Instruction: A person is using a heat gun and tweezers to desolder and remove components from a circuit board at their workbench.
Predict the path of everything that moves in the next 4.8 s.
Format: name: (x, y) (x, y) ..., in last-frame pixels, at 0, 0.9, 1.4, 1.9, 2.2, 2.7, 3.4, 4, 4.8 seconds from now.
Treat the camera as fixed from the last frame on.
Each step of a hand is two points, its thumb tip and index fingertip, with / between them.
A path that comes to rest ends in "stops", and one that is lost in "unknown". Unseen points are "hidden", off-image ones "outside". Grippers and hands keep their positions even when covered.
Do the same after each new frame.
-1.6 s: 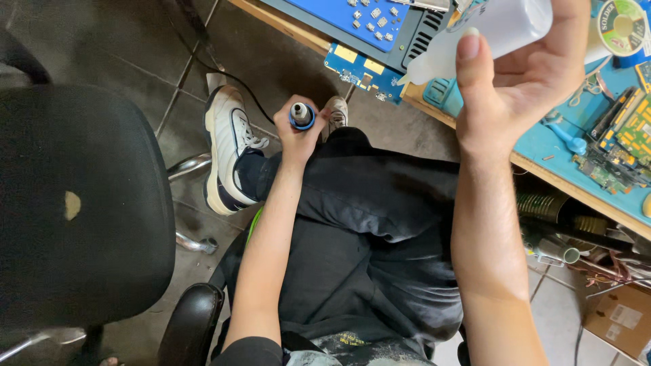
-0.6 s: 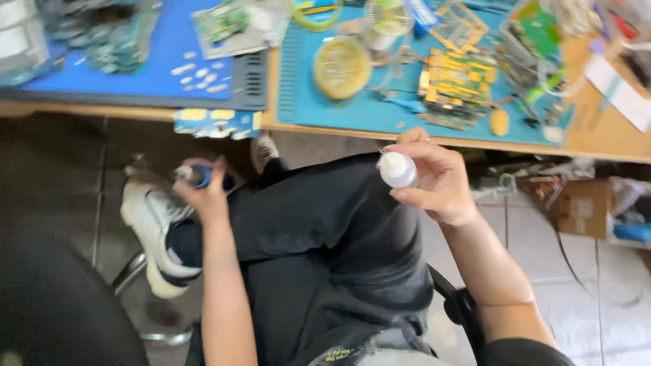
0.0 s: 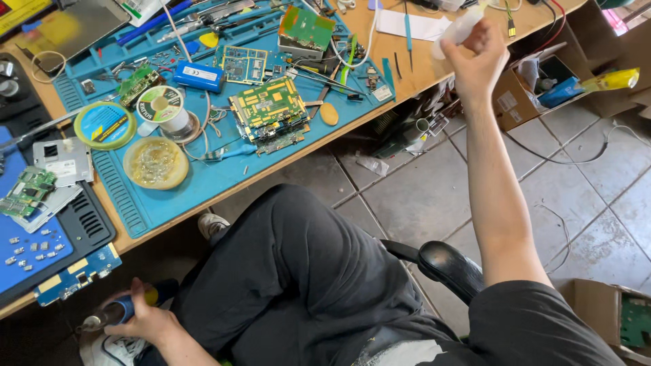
blue-handled heat gun: (115, 312) (116, 315) (111, 319) (115, 311) (121, 302) (122, 312) (124, 306) (122, 306) (132, 298)
green toothbrush: (348, 61) (348, 61) (348, 61) (348, 61) (348, 61) (348, 61) (358, 46) (411, 64) (290, 205)
small light blue brush: (234, 151) (234, 151) (223, 158) (203, 168) (224, 151) stops
left hand: (132, 282)/(111, 307) (135, 285)/(119, 306) (127, 288)/(128, 302) (128, 285)/(131, 298) (139, 273)/(134, 287) (139, 280)/(129, 300) (143, 277)/(135, 290) (142, 280)/(130, 292) (150, 269)/(143, 284)
right hand: (442, 40)/(465, 21) (252, 166)/(249, 155) (208, 159)/(219, 152) (212, 166)/(199, 164) (242, 148)/(230, 147) (361, 78)/(360, 82) (371, 69)/(381, 73) (424, 76)/(425, 65) (299, 218)/(278, 200)

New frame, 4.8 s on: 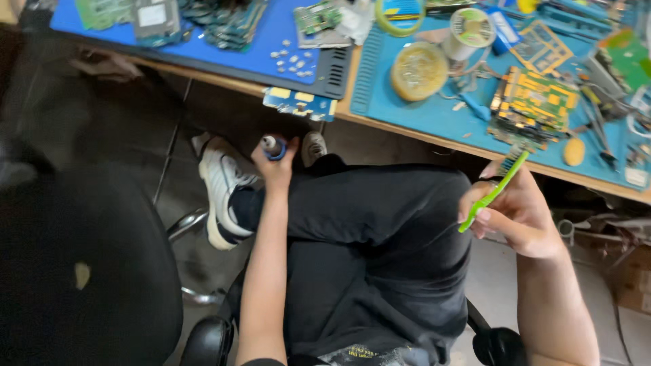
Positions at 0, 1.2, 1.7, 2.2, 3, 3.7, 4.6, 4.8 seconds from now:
green toothbrush: (493, 192) (339, 125) (344, 124) (339, 130) (340, 133) (332, 124) (332, 126) (357, 134)
right hand: (481, 208)/(478, 179) (359, 136)/(361, 135) (363, 136)/(364, 136) (361, 140)/(363, 140) (362, 146)/(363, 143) (352, 139)/(356, 137) (354, 141)/(358, 139) (375, 147)/(378, 143)

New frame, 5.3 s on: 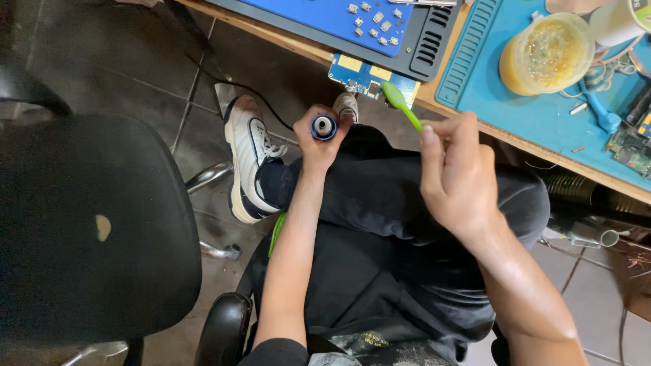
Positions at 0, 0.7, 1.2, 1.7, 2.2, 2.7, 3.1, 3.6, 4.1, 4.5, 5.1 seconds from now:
green toothbrush: (412, 117) (429, 127) (438, 117) (424, 122) (405, 114) (407, 111) (406, 107) (427, 100) (414, 115) (424, 111) (435, 107)
right hand: (431, 137)/(434, 133) (450, 143)/(449, 140) (460, 118)/(456, 124) (442, 127)/(439, 129) (425, 122)/(427, 125) (427, 117)/(435, 120) (431, 113)/(444, 117) (445, 112)/(456, 117) (439, 123)/(449, 126) (437, 124)/(445, 129) (450, 118)/(453, 127)

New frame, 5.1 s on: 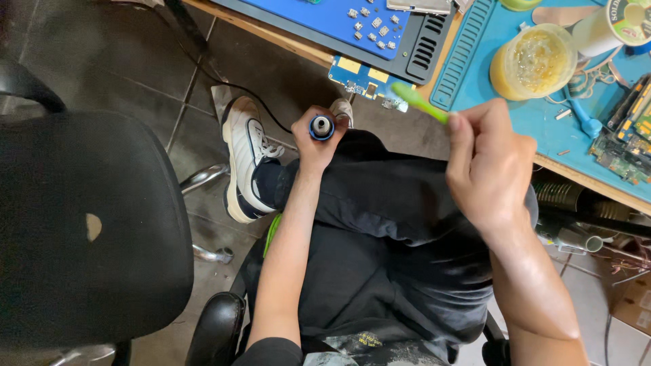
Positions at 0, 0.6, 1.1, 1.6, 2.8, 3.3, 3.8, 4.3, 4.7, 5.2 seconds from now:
blue-handled heat gun: (321, 127) (321, 126) (319, 130) (317, 146) (318, 148) (320, 146) (319, 144) (320, 140) (323, 140) (326, 139)
green toothbrush: (431, 110) (412, 126) (395, 169) (431, 173) (415, 150) (407, 138) (387, 131) (384, 117) (392, 123) (401, 117)
left hand: (345, 118)/(333, 124) (344, 117)/(332, 125) (344, 118)/(333, 124) (339, 135)/(330, 134) (342, 137)/(332, 130) (345, 137)/(335, 127) (345, 134)/(335, 130) (345, 130)/(335, 130) (347, 130)/(338, 130) (350, 127)/(341, 129)
right hand: (446, 120)/(449, 129) (439, 132)/(446, 139) (409, 185)/(409, 167) (428, 195)/(442, 166) (422, 181)/(423, 149) (415, 172)/(414, 140) (411, 166)/(393, 135) (402, 155)/(395, 123) (411, 157)/(402, 125) (424, 156)/(409, 122)

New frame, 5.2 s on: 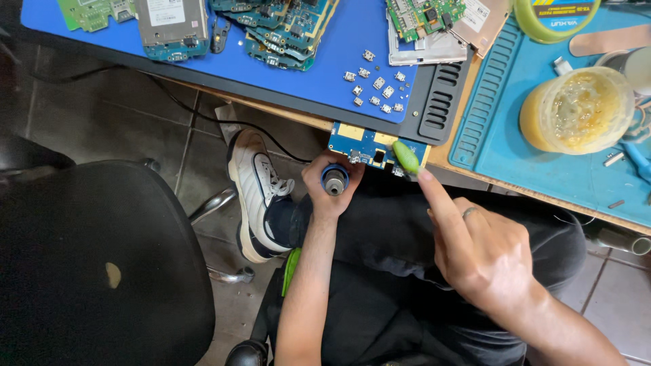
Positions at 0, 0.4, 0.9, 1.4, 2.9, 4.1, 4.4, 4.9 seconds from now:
green toothbrush: (417, 171) (429, 168) (420, 177) (408, 191) (411, 200) (438, 187) (414, 175) (436, 189)
right hand: (447, 214)/(426, 179) (456, 210)/(438, 176) (449, 213)/(435, 180) (456, 221)/(433, 189) (441, 228)/(428, 194) (468, 220)/(451, 187) (458, 208)/(434, 179) (480, 219)/(447, 191)

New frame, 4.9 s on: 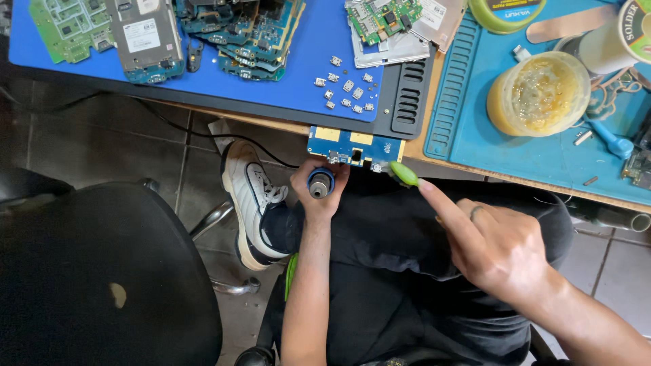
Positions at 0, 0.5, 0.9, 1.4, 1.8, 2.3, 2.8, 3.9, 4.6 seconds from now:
blue-handled heat gun: (319, 183) (314, 176) (321, 169) (351, 159) (359, 157) (358, 159) (356, 155) (322, 149) (331, 152)
green toothbrush: (416, 182) (410, 271) (450, 293) (498, 311) (495, 308) (490, 309) (488, 308) outside outside
left hand: (345, 167)/(334, 168) (339, 160)/(331, 163) (349, 159)/(335, 166) (375, 156)/(356, 156) (381, 153)/(366, 151) (379, 152)/(363, 150) (382, 151)/(357, 153) (353, 140)/(339, 151) (359, 143)/(348, 154)
right hand: (461, 207)/(426, 183) (448, 297)/(422, 267) (471, 306)/(453, 286) (505, 316)/(502, 303) (501, 304)/(495, 294) (497, 311)/(494, 296) (496, 309)/(493, 294) outside outside

